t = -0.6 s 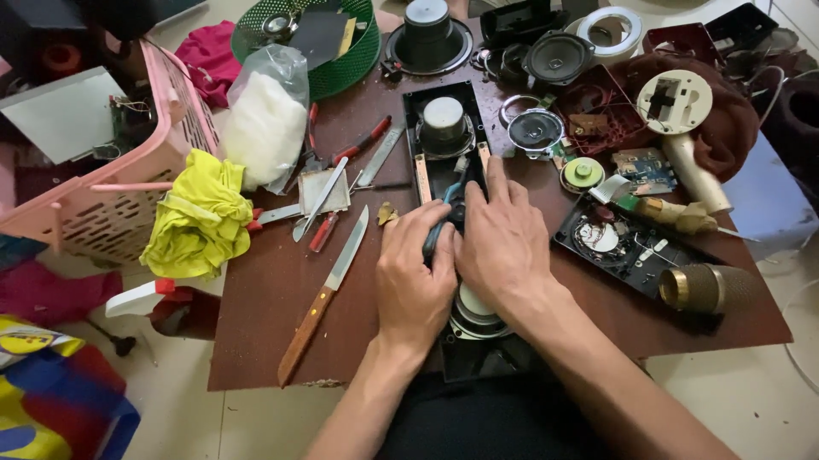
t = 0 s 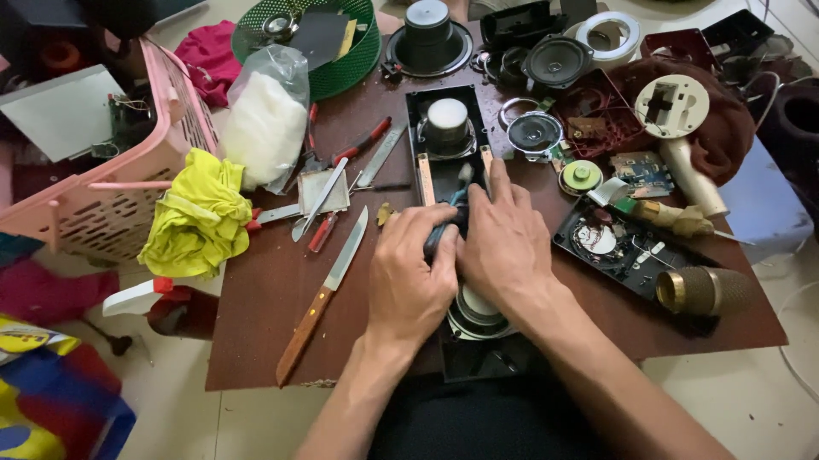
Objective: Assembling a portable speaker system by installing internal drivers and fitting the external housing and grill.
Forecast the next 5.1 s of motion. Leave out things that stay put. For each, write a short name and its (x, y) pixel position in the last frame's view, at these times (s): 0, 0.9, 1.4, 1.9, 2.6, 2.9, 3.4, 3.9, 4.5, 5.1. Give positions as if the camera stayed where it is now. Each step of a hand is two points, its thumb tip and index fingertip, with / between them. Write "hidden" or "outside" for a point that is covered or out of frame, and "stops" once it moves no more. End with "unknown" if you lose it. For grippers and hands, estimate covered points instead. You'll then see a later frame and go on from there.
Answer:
blue toothbrush: (454, 202) (455, 221) (475, 254) hidden hidden hidden (483, 255) (471, 243) (456, 222) (479, 236)
left hand: (456, 227)/(460, 213) (468, 208)/(454, 213) (486, 231)/(475, 240) (485, 228)/(482, 232) (465, 215)/(462, 210) (468, 222)/(467, 215) (481, 236)/(476, 231) (479, 233)/(470, 229) (464, 215)/(456, 214) (483, 225)/(477, 224)
right hand: (460, 236)/(478, 194) (488, 206)/(501, 168) (490, 201)/(505, 164) (485, 200)/(499, 164) (483, 201)/(499, 166) (480, 204)/(496, 168) (482, 201)/(498, 167) stops

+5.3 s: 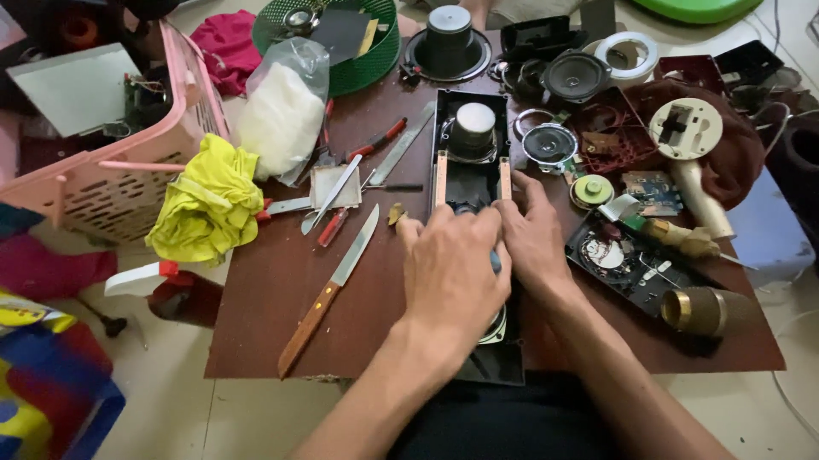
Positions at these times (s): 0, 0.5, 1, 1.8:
blue toothbrush: (494, 256) (479, 250) (461, 216) (464, 216)
left hand: (499, 247)/(492, 244) (489, 240)/(482, 241) (471, 228)/(463, 221) (473, 232)/(471, 226)

